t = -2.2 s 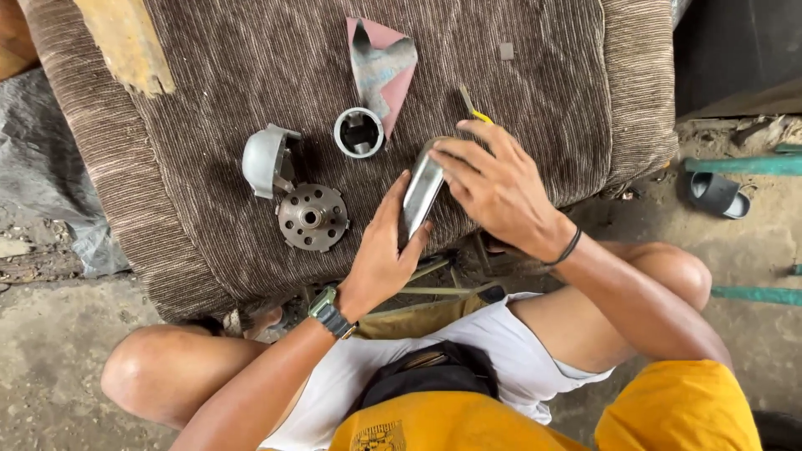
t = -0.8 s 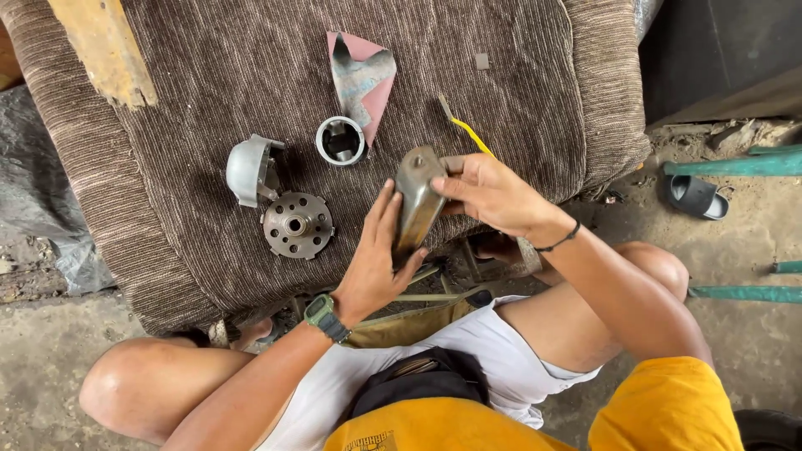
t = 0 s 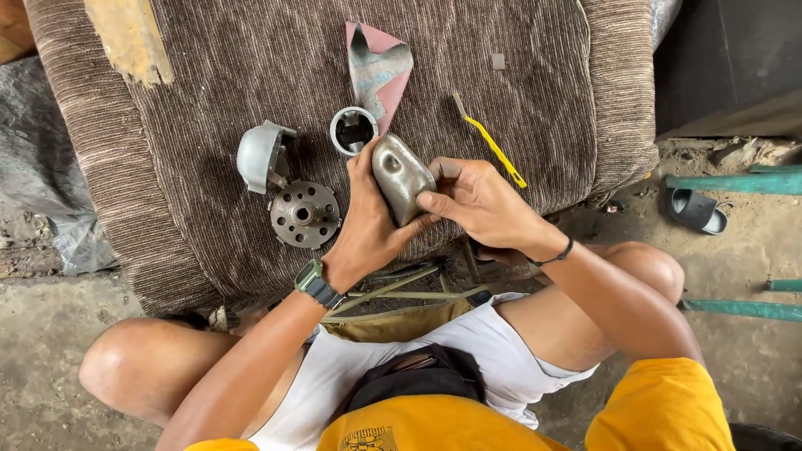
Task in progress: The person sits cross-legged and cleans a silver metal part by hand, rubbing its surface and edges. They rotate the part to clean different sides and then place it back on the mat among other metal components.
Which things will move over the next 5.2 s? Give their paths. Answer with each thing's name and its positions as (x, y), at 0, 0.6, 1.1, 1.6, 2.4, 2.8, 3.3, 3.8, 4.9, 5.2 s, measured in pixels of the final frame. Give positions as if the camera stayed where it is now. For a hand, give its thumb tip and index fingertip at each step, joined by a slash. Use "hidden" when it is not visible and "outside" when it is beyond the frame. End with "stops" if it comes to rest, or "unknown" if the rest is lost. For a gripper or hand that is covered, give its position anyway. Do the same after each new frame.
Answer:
silver metal cover: (402, 179) (393, 178) (396, 180) (394, 179) (370, 173) (377, 177) (378, 179) (383, 179) (382, 183) (372, 189)
left hand: (437, 218)/(375, 137) (428, 211)/(364, 138) (428, 211)/(366, 138) (427, 216)/(368, 133) (393, 189)/(344, 177) (397, 183)/(355, 181) (400, 192)/(358, 183) (401, 194)/(365, 180) (394, 199)/(362, 184) (389, 203)/(353, 189)
right hand: (414, 197)/(414, 207) (406, 197)/(413, 206) (408, 200)/(416, 206) (406, 203)/(413, 210) (374, 189)/(383, 187) (385, 194)/(395, 190) (386, 197)/(392, 188) (383, 196)/(393, 188) (381, 202)/(388, 197) (396, 188)/(378, 192)

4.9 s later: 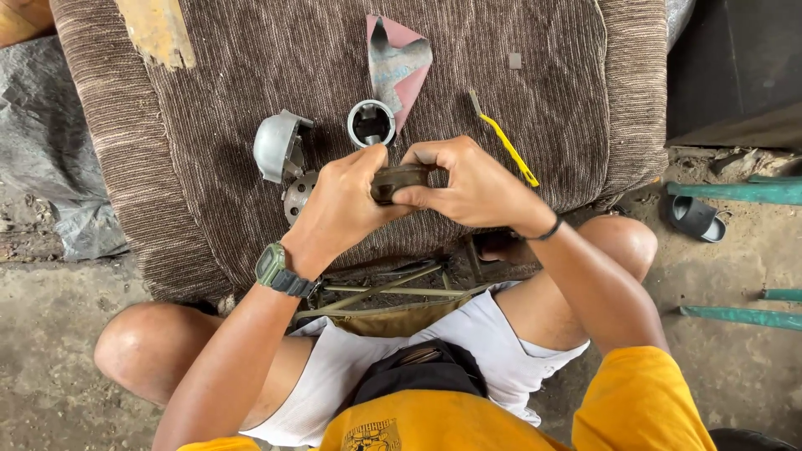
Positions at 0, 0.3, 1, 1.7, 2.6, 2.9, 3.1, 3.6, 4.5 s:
right hand: (400, 200)/(406, 196) (414, 189)/(396, 192) (408, 170)/(400, 183) (414, 175)/(412, 180) (409, 187)/(418, 196) (411, 180)/(410, 188) (415, 179)/(407, 185) (407, 173)/(406, 180) (414, 180)/(412, 164)

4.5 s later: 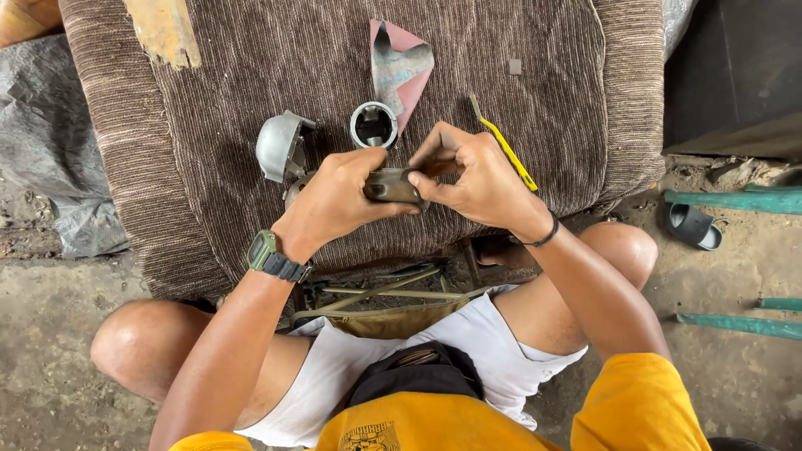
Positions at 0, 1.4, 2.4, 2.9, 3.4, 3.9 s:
silver metal cover: (393, 187) (399, 190) (400, 194) (400, 196) (398, 191) (409, 180)
left hand: (411, 208)/(382, 186) (409, 211)/(392, 189) (408, 215)/(389, 189) (409, 218)/(390, 192) (411, 210)/(388, 191) (419, 203)/(408, 200)
right hand: (415, 179)/(414, 163) (424, 185)/(430, 162) (430, 190)/(434, 169) (430, 194)/(434, 173) (434, 182)/(431, 166) (442, 144)/(438, 139)

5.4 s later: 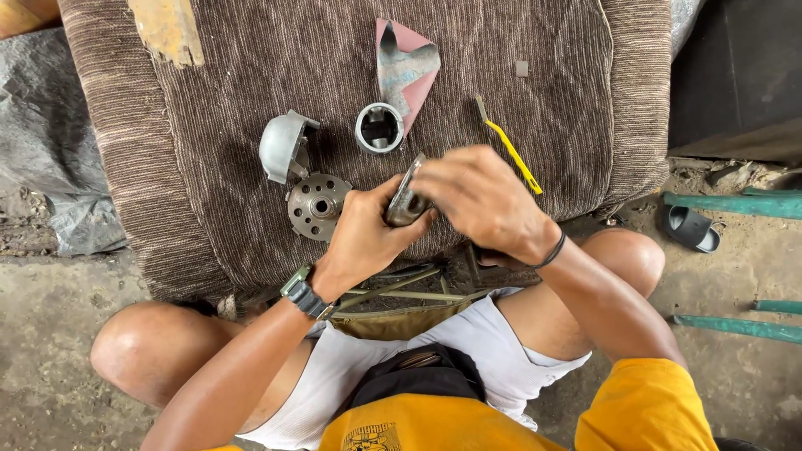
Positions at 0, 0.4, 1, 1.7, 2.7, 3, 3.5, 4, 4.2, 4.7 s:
left hand: (428, 216)/(422, 196) (424, 216)/(413, 210) (425, 218)/(410, 217) (425, 219)/(409, 214) (425, 212)/(406, 219) stops
right hand: (421, 191)/(410, 180) (417, 192)/(408, 189) (429, 170)/(420, 173) (440, 156)/(423, 168) (434, 158)/(420, 170) (434, 161)/(419, 170) (436, 155)/(422, 169) (432, 161)/(419, 172) (428, 173)/(409, 181) (426, 171)/(414, 177)

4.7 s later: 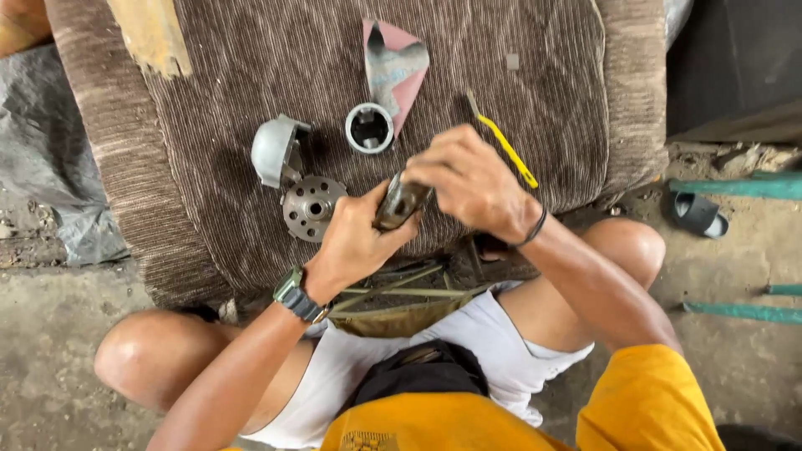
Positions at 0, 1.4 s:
right hand: (418, 168)/(405, 175) (411, 193)/(403, 180)

